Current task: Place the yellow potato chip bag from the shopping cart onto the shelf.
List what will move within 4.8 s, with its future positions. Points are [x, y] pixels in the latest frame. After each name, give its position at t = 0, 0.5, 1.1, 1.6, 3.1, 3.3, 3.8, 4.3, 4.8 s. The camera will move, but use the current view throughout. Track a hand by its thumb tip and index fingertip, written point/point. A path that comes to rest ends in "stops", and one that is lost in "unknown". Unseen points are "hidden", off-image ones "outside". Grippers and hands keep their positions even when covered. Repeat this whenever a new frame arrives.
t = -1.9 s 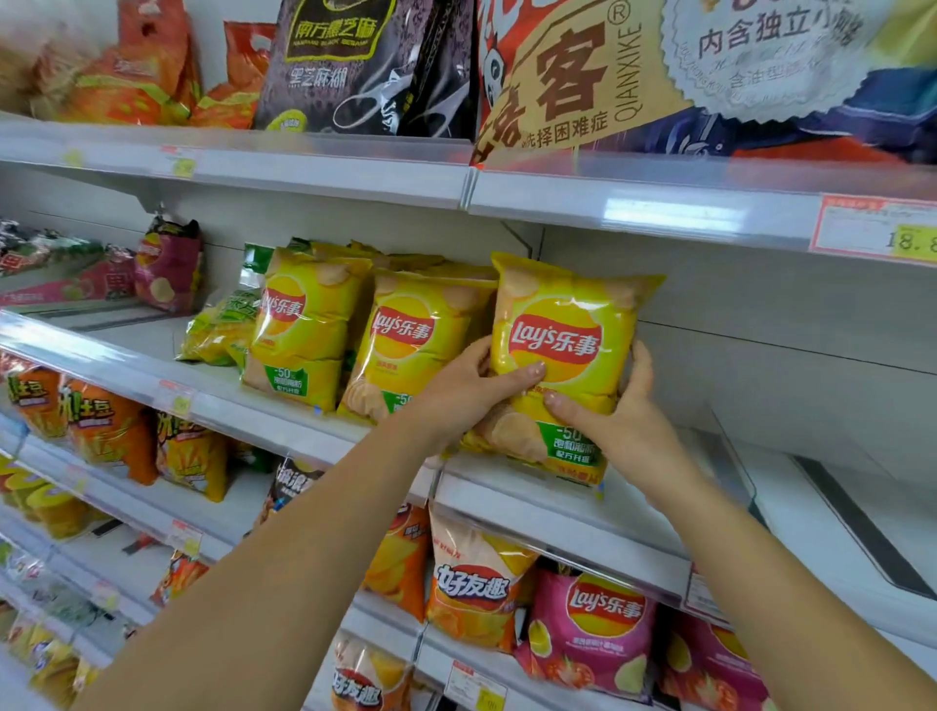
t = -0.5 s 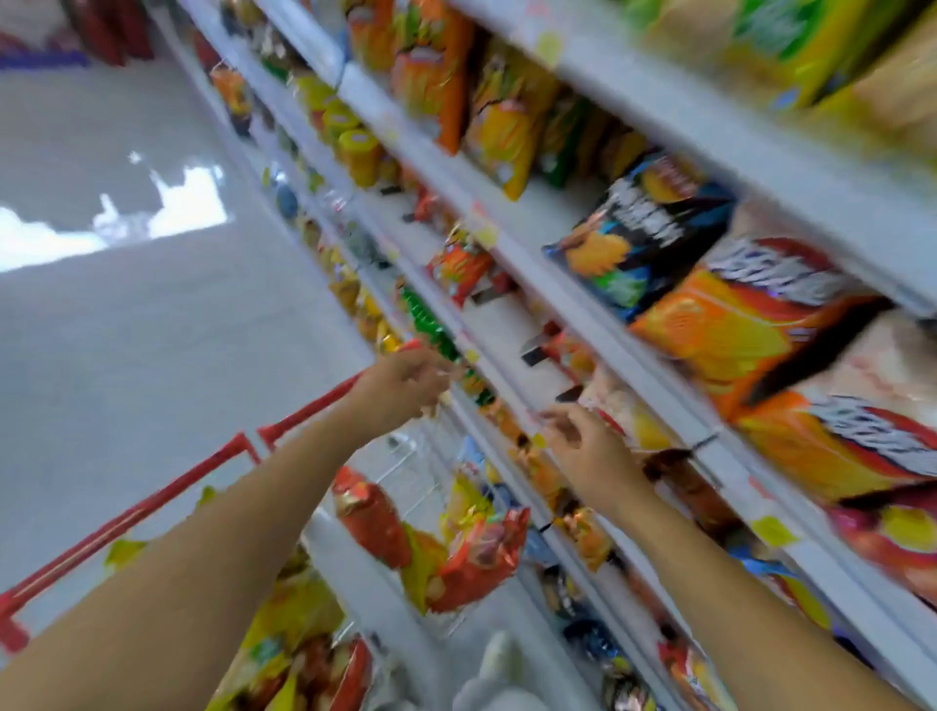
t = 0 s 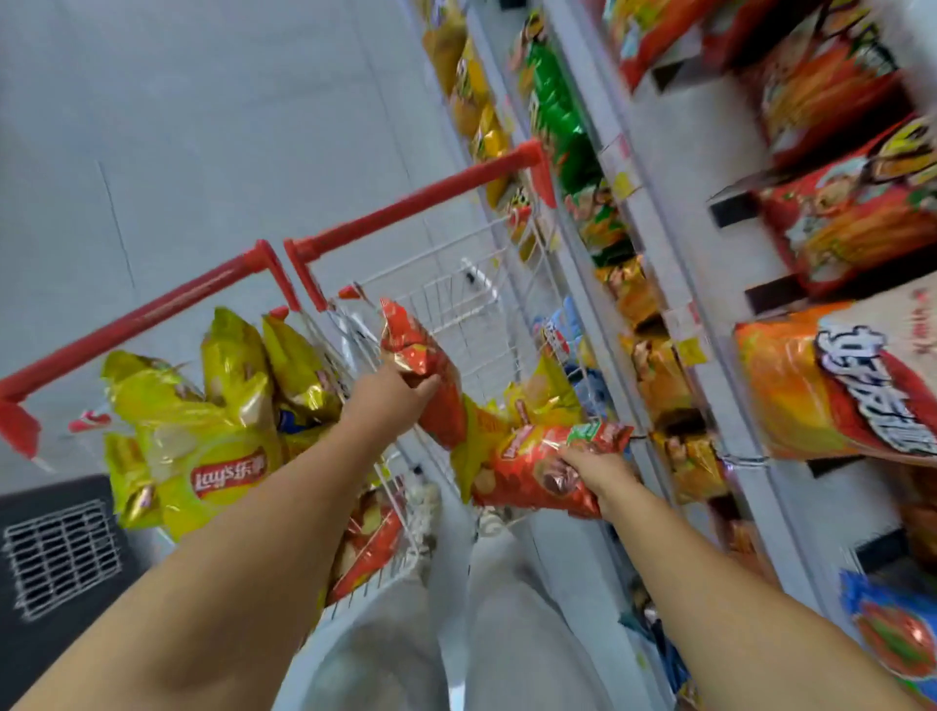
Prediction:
red chip bag: [425, 374] [423, 371] [446, 346] stops
red chip bag with green label: [549, 466] [501, 316] [497, 324] stops
left hand: [438, 375]/[404, 393] [414, 347]/[412, 340] [444, 392]/[434, 339] [507, 432]/[499, 323] unknown
right hand: [543, 444]/[570, 466] [502, 336]/[539, 315] [543, 429]/[569, 422] [580, 372]/[602, 369] unknown

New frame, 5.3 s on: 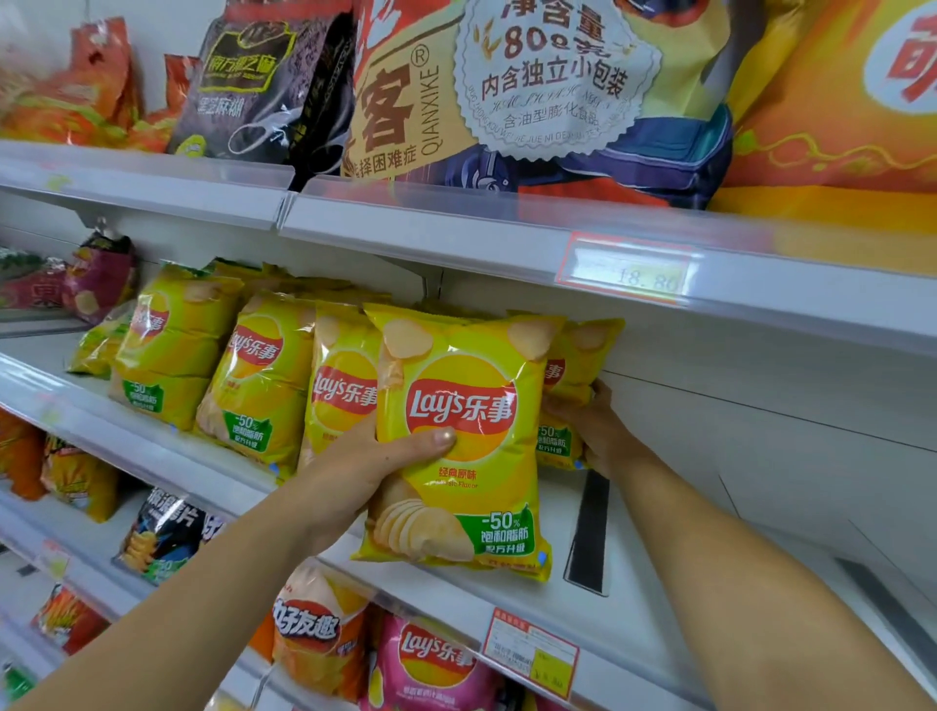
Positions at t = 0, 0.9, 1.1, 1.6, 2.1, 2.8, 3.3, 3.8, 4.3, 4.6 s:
yellow Lay's chip bag: [458, 437] [531, 441] [532, 443] [541, 448] [533, 438] stops
yellow Lay's chip bag: [574, 384] [581, 364] [567, 358] stops
left hand: [460, 444]/[453, 406] [527, 416]/[488, 355] [535, 400]/[497, 354] [525, 407]/[496, 369] [147, 620]/[194, 562] outside outside outside unknown
right hand: [532, 404]/[573, 382] [580, 393]/[594, 375] [599, 349]/[599, 359] [552, 376]/[610, 356] [283, 525]/[277, 499] outside outside outside unknown

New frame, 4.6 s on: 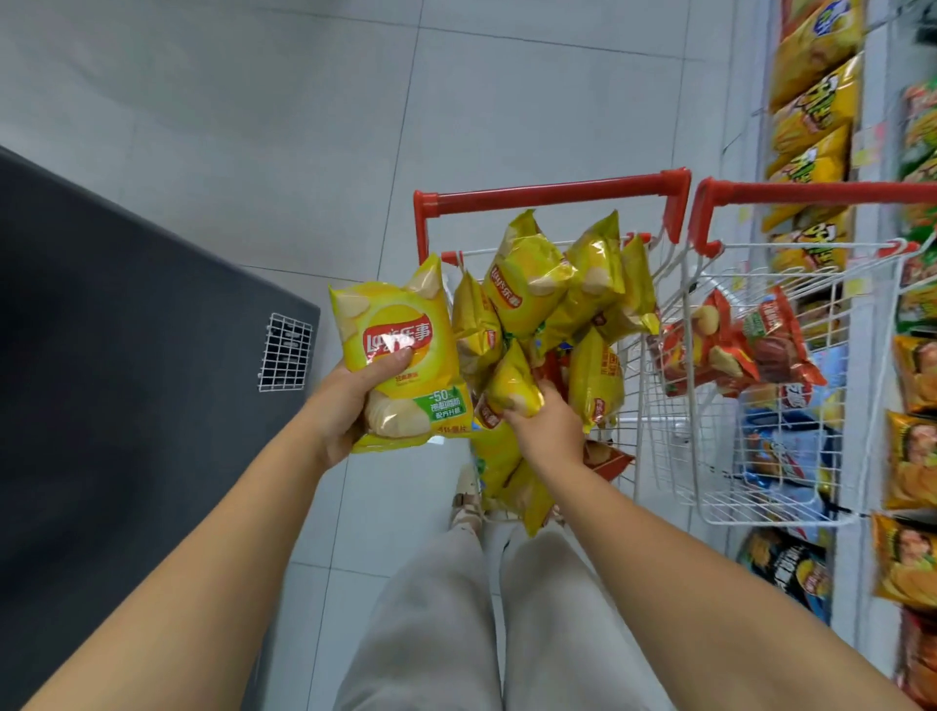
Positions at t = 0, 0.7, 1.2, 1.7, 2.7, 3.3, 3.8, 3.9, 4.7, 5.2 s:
yellow Lay's chip bag: [400, 361] [802, 394] hidden hidden hidden hidden hidden hidden hidden hidden
yellow Lay's chip bag: [509, 403] outside hidden hidden hidden hidden hidden hidden hidden hidden
left hand: [413, 355]/[411, 344] [883, 436]/[778, 376] unknown
right hand: [502, 405]/[532, 386] outside unknown

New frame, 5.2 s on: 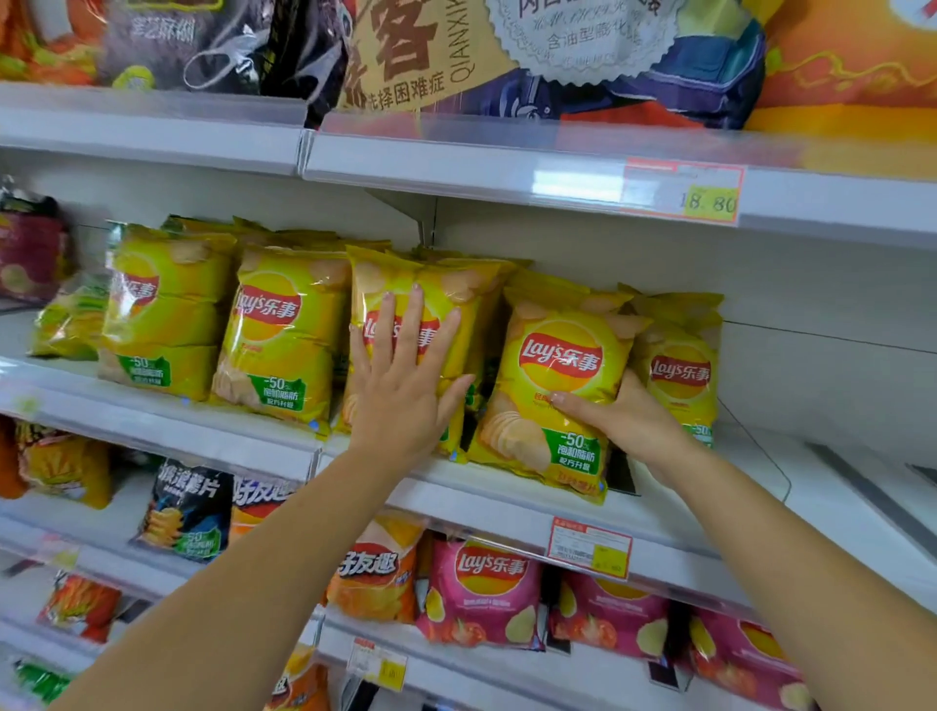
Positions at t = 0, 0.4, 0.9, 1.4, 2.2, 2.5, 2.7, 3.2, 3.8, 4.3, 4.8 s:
yellow Lay's chip bag: hidden hidden hidden outside outside hidden hidden outside [308, 671] [584, 451] [710, 398]
yellow Lay's chip bag: hidden hidden outside outside outside outside outside outside [485, 601] [723, 397] [735, 400]
left hand: [466, 372]/[449, 312] [436, 412]/[425, 349] outside unknown
right hand: [547, 397]/[581, 358] [574, 412]/[598, 382] outside outside outside outside outside outside [435, 594]/[484, 538] [704, 378]/[731, 364] [745, 344]/[721, 362]

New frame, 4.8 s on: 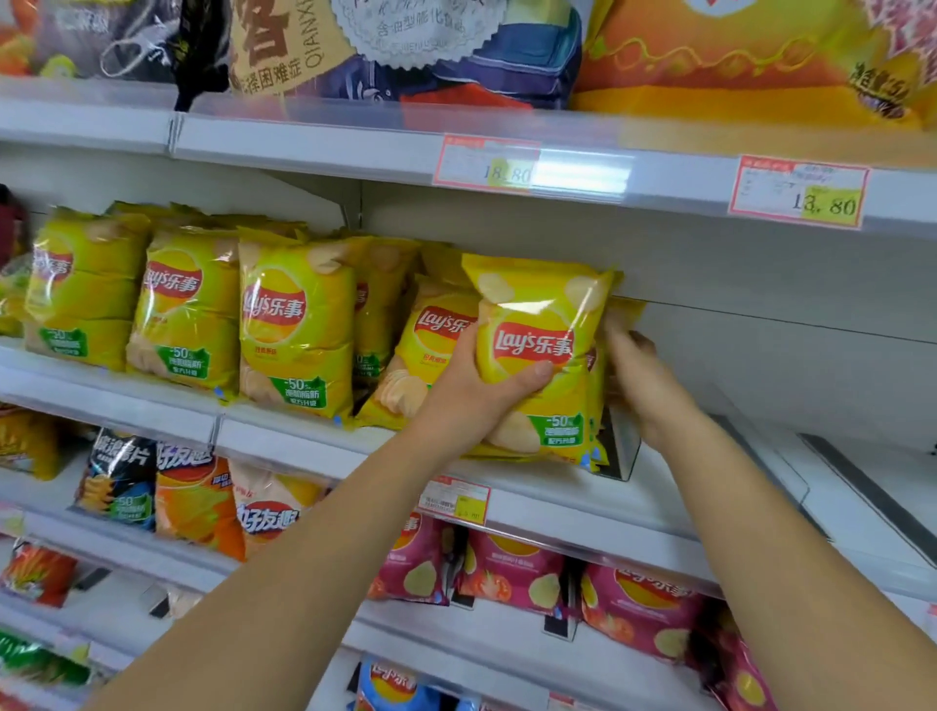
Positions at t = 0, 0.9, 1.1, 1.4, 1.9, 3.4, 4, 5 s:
yellow Lay's chip bag: [537, 356] [556, 382] [555, 381] [565, 385] [573, 399] stops
yellow Lay's chip bag: [603, 367] [572, 289] [572, 289] [572, 289] [572, 289] hidden hidden hidden
left hand: [548, 367]/[507, 324] [549, 350]/[531, 299] [545, 349]/[527, 298] [543, 349]/[518, 292] [500, 377]/[480, 315] outside unknown
right hand: [599, 312]/[593, 332] [576, 334]/[603, 316] [587, 340]/[601, 326] [653, 335]/[641, 332] [657, 369]/[650, 364] outside outside outside

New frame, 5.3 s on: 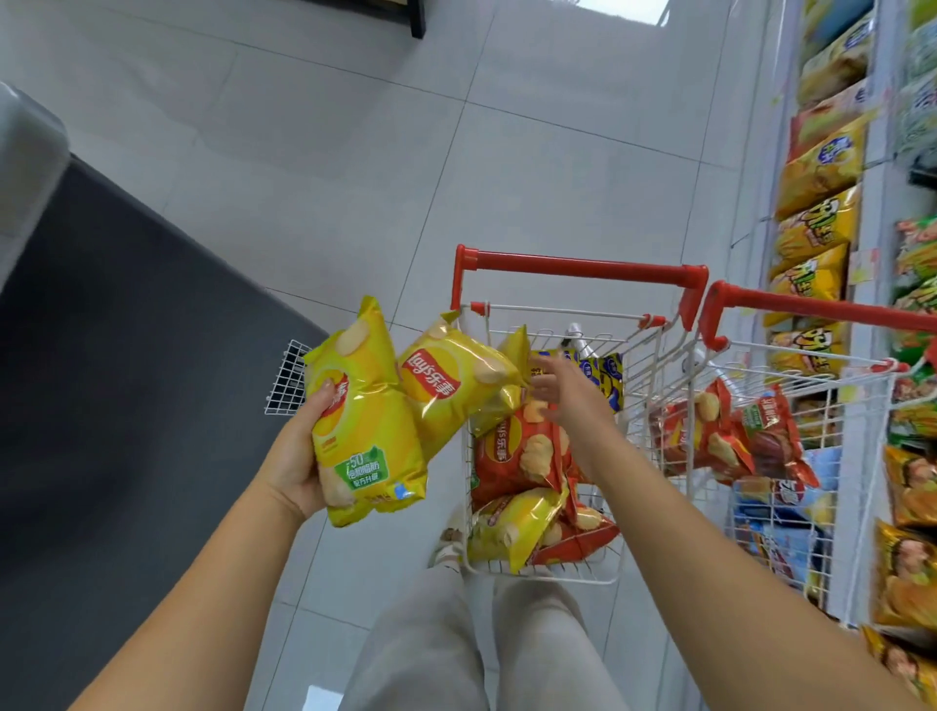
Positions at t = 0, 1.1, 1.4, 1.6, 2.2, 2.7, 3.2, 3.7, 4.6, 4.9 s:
yellow Lay's chip bag: [363, 418] [611, 373] outside hidden hidden hidden hidden hidden hidden hidden
yellow Lay's chip bag: [447, 381] [768, 387] outside hidden hidden hidden hidden hidden hidden hidden
yellow Lay's chip bag: [507, 374] [908, 512] outside hidden hidden hidden hidden hidden hidden hidden
left hand: [336, 383]/[374, 391] [645, 333]/[640, 345] outside unknown
right hand: [530, 373]/[530, 362] outside outside unknown

